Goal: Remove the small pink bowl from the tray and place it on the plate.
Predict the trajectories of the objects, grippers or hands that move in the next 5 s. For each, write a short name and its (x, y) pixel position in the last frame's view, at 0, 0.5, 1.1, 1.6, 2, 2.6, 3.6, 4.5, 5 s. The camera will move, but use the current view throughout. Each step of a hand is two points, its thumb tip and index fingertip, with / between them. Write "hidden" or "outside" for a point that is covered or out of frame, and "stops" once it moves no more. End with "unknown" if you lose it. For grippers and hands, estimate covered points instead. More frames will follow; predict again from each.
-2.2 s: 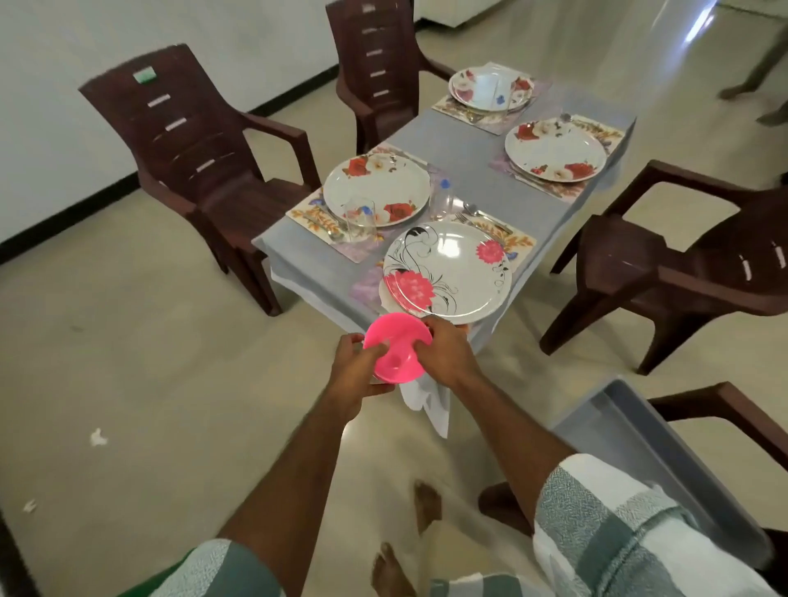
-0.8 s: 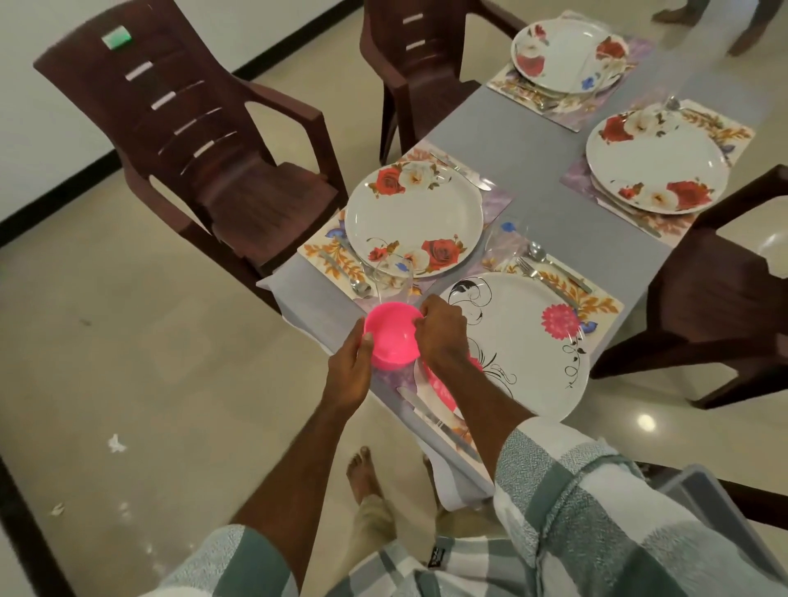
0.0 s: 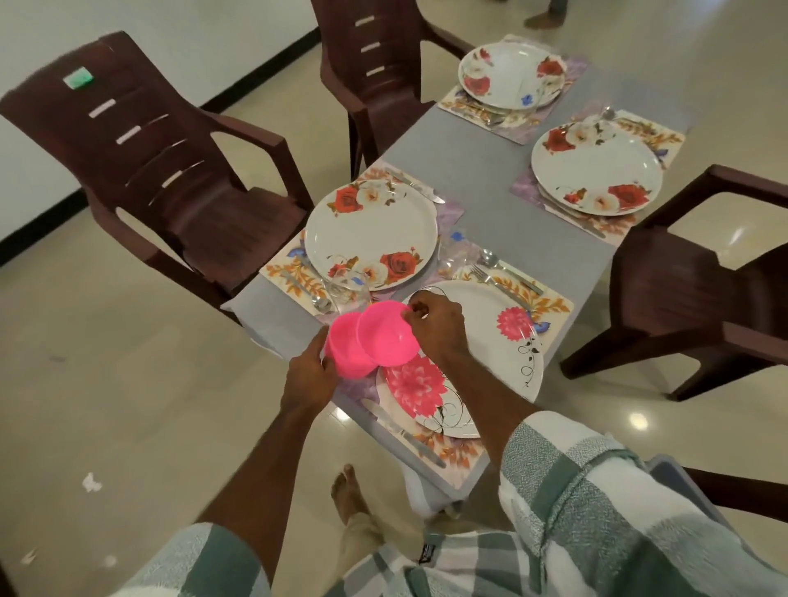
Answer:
small pink bowl: (389, 332) (451, 308) (457, 302) stops
small pink bowl: (350, 345) (363, 349) (360, 350) (354, 353) (341, 355) (301, 345) (320, 212) (374, 253) (372, 258)
small pink bowl: hidden hidden hidden hidden hidden hidden (285, 204) (351, 190) (345, 197)
left hand: (342, 345)/(333, 327) (344, 346)/(336, 327) (345, 357)/(332, 330) (341, 366)/(321, 331) (322, 342)/(323, 344) (262, 323)/(283, 339) (289, 178)/(300, 193) (351, 169)/(360, 177) (351, 179)/(353, 182)
right hand: (406, 311)/(409, 312) (474, 303)/(478, 303) (476, 300)/(491, 291) (386, 359)/(389, 345) (365, 350)/(368, 343) (317, 336)/(324, 337) (329, 213)/(325, 219) (355, 251)/(356, 266) (347, 258)/(349, 270)

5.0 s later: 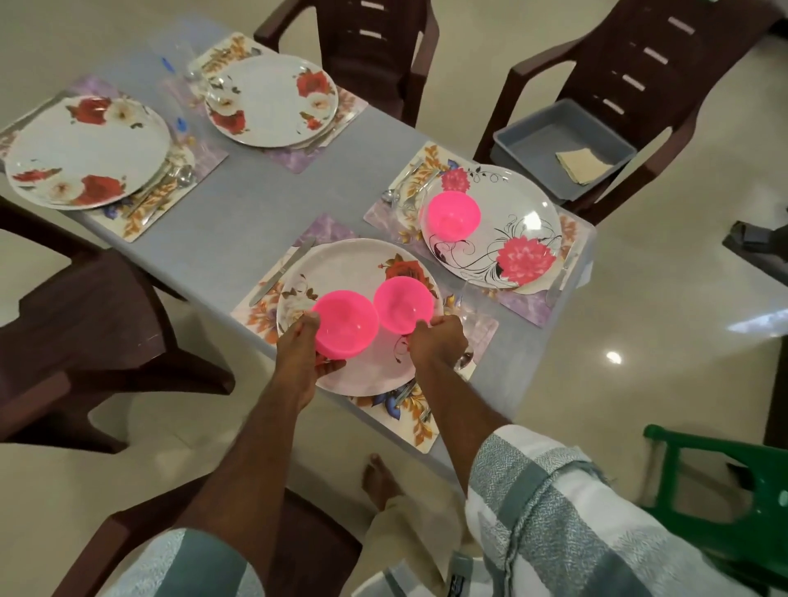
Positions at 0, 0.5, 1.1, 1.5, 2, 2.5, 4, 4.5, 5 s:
small pink bowl: (345, 324) (354, 328) (296, 449) outside outside hidden outside outside outside
left hand: (318, 315)/(320, 316) (329, 319)/(327, 319) (251, 470)/(267, 454) outside outside unknown
right hand: (421, 323)/(432, 321) (413, 344)/(425, 320) (322, 430)/(319, 394) outside outside outside outside outside outside

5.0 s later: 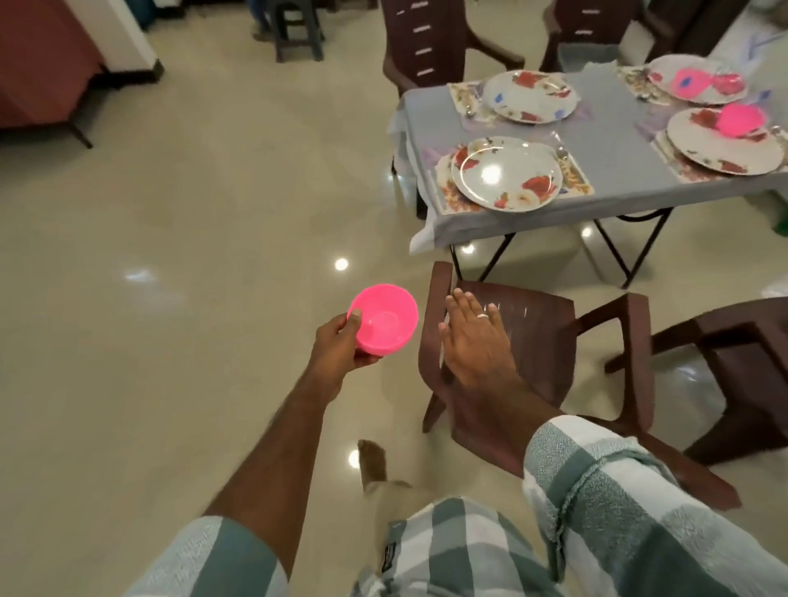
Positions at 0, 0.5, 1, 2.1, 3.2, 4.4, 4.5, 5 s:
small pink bowl: (383, 319) (374, 211) (414, 162) (455, 125) (520, 153) (521, 144) stops
left hand: (359, 314)/(366, 320) (353, 193)/(358, 195) (402, 139)/(408, 140) (440, 95)/(439, 112) (481, 116)/(490, 115) (422, 94)/(438, 96) (427, 94)/(444, 97) (446, 75)/(463, 81)
right hand: (448, 323)/(452, 298) (413, 209)/(425, 200) (434, 155)/(439, 164) (473, 117)/(473, 119) (528, 149)/(545, 144) (436, 118)/(449, 126) (436, 119)/(449, 129) (443, 125)/(455, 130)

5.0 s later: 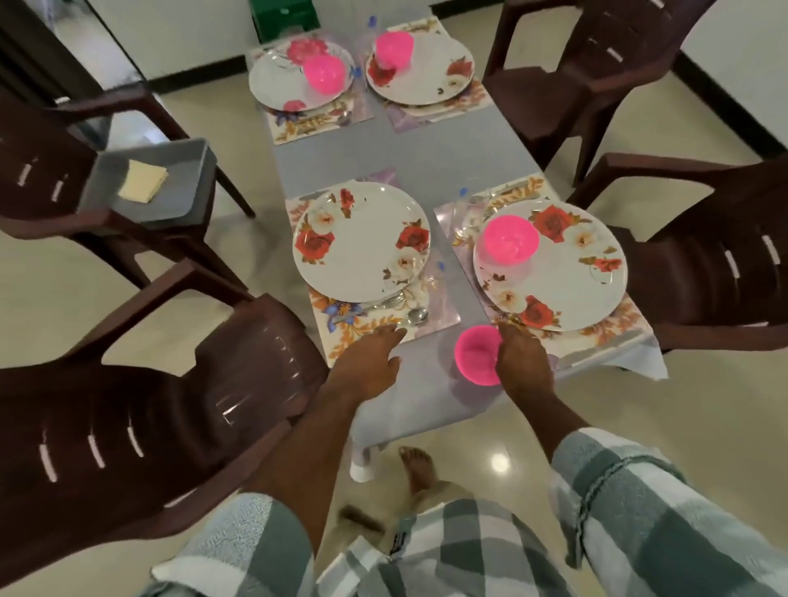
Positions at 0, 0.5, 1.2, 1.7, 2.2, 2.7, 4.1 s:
small pink bowl: (483, 354) (408, 359) (361, 253) (375, 250) (387, 242) (390, 243) hidden
left hand: (396, 355)/(400, 324) (337, 339)/(355, 312) (299, 281)/(314, 252) (324, 279)/(337, 252) (317, 275)/(329, 248) (293, 265)/(299, 232) outside
right hand: (510, 348)/(504, 330) (442, 368)/(439, 356) (378, 278)/(383, 271) (384, 275)/(391, 265) (374, 260)/(376, 253) (342, 265)/(351, 238) outside

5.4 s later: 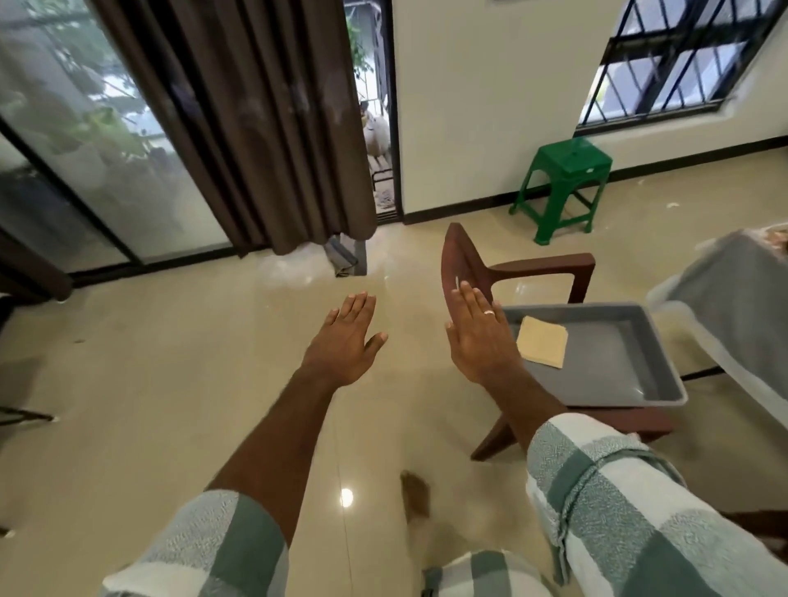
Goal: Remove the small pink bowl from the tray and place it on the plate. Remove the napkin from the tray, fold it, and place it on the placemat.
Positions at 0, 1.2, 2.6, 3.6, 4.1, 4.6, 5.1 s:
pale yellow napkins: (542, 341) (542, 341) (542, 341) (543, 343) (558, 338) (686, 278) outside
left hand: (382, 329)/(368, 291) (512, 172)/(529, 164) (595, 283)/(601, 306) (550, 341)/(565, 351) (564, 334)/(563, 343) (693, 272)/(706, 283) outside
right hand: (451, 322)/(458, 291) (521, 197)/(538, 204) (568, 290)/(561, 308) (537, 334)/(538, 350) (547, 336)/(540, 352) (690, 290)/(685, 302) outside

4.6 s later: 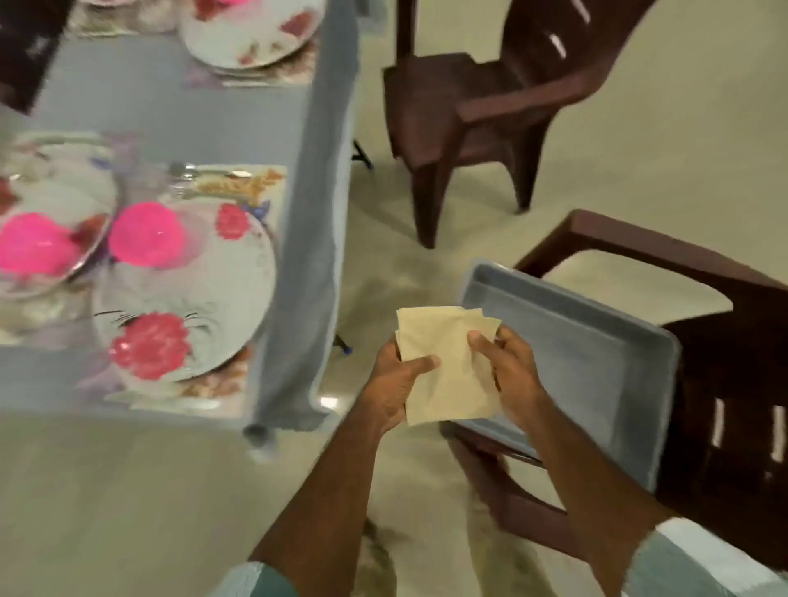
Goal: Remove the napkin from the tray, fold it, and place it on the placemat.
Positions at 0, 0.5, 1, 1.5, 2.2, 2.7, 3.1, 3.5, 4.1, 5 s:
pale yellow napkins: (448, 363) (142, 423) (54, 400) (58, 384) (64, 382) (42, 389) (45, 388) (60, 382) (53, 387) (56, 391)
left hand: (439, 364)/(433, 339) (98, 445)/(92, 421) (19, 417)/(2, 410) (14, 397)/outside (38, 388)/(18, 361) (23, 378)/(23, 355) (6, 379)/(18, 369) (9, 372)/(20, 361) (0, 378)/(11, 365) (16, 368)/(21, 364)
right hand: (470, 335)/(472, 328) (163, 388)/(160, 370) (74, 362)/(70, 344) (73, 346)/(76, 325) (64, 343)/(68, 338) (38, 392)/(29, 391) (12, 406)/(41, 360) (55, 323)/(57, 321) (56, 388)/(51, 389) (29, 366)/(44, 362)

